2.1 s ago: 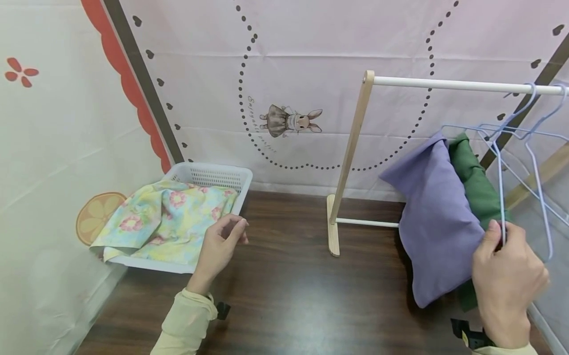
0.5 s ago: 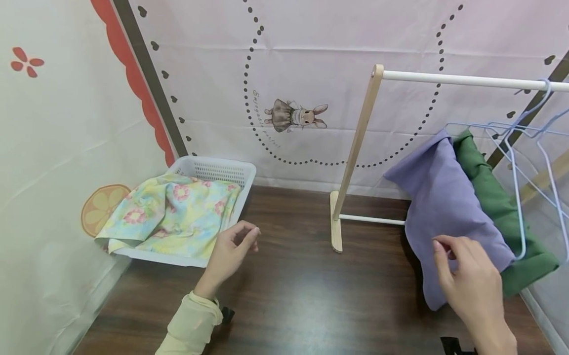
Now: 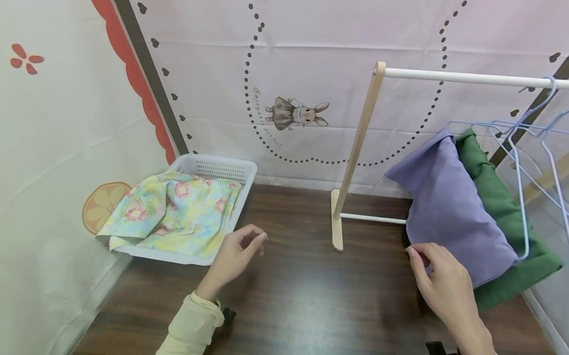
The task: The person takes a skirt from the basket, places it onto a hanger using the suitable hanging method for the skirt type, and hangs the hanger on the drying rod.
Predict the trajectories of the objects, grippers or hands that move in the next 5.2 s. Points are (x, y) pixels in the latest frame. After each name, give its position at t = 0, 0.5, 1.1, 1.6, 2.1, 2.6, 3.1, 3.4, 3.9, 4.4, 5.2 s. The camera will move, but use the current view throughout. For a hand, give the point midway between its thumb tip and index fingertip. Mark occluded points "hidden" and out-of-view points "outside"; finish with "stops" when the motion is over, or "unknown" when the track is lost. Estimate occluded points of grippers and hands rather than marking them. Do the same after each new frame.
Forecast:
pastel floral skirt: (173, 213) (173, 213) (173, 213) (168, 208) (168, 209) (167, 204) (201, 211) (206, 209) (218, 206) (246, 193) (282, 225)
left hand: (253, 237) (245, 208) (222, 173) (222, 185) (208, 202) (210, 183) (208, 170) (213, 164) (224, 163) (239, 167) (276, 202)
right hand: (394, 251) (388, 251) (399, 252) (400, 255) (397, 259) (400, 261) (403, 264) (400, 264) (392, 259) (372, 244) (344, 236)

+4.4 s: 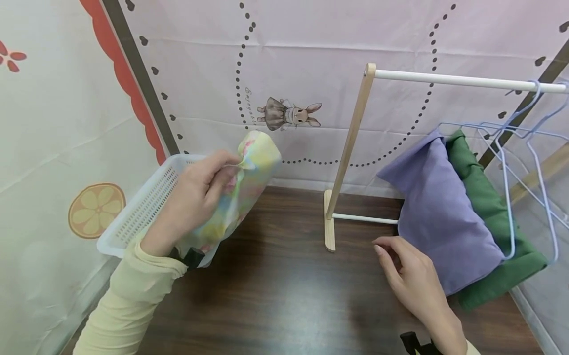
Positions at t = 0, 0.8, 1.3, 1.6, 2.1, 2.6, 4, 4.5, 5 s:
pastel floral skirt: (231, 199) (265, 233) (291, 266) (295, 260) (310, 264) (333, 276) (342, 255) (351, 275) (325, 283)
left hand: (228, 170) (265, 206) (296, 230) (297, 230) (287, 234) (268, 231) (206, 183) (164, 190) (198, 186)
right hand: (363, 246) (334, 239) (324, 248) (334, 242) (365, 236) (399, 232) (455, 229) unknown

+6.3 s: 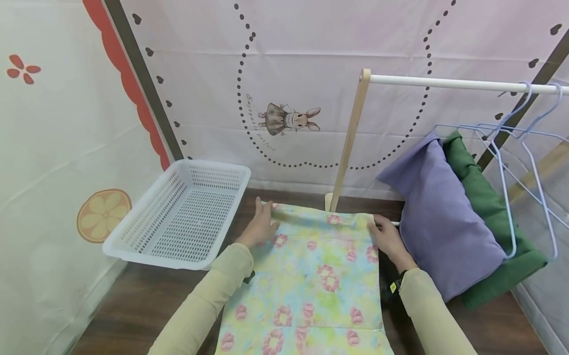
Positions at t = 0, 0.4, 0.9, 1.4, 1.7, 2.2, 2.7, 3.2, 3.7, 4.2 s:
left hand: (264, 211) (275, 236) (274, 251) (277, 253) (280, 260) (276, 273) (275, 274) (270, 274) (270, 269) (273, 268)
right hand: (356, 217) (359, 215) (361, 215) (360, 218) (362, 223) (337, 262) (341, 266) (345, 274) (348, 275) (359, 272)

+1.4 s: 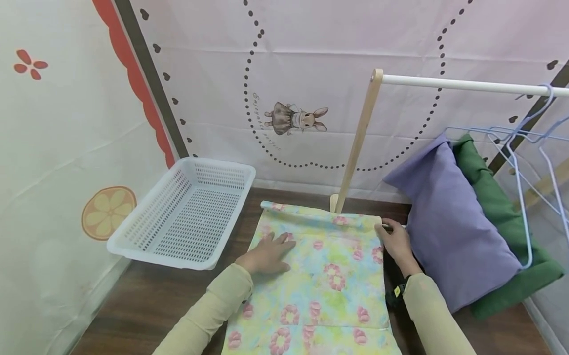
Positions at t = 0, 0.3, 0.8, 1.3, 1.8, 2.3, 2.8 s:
left hand: (281, 254) (284, 261) (280, 275) (278, 275) (273, 276) (274, 271) (277, 270)
right hand: (366, 221) (368, 226) (342, 265) (346, 269) (350, 277) (353, 279) (365, 276)

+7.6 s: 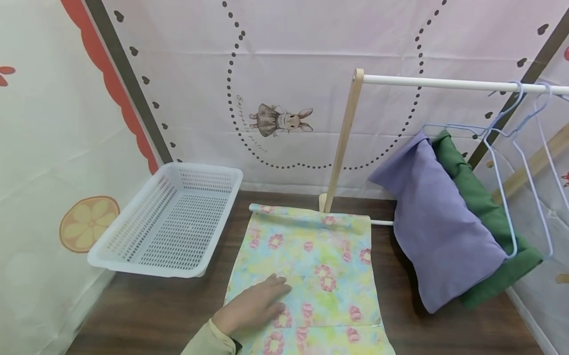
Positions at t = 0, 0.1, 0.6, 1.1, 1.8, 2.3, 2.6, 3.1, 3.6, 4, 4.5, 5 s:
blue wire hanger: hidden hidden hidden (501, 220) (425, 245) (405, 264) (403, 268) (392, 273) stops

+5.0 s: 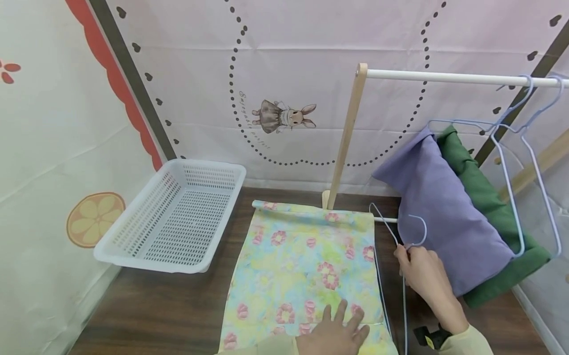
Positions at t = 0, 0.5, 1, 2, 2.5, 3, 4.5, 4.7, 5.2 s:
blue wire hanger: (394, 269) (394, 271) (389, 278) (386, 276) (385, 269) (384, 269) (387, 274) (388, 271) (381, 272)
left hand: (357, 347) (343, 324) (349, 325) (340, 318) (294, 283) unknown
right hand: (387, 254) (385, 257) (377, 271) (373, 268) (374, 259) (375, 261) (375, 261) (376, 263) (372, 267)

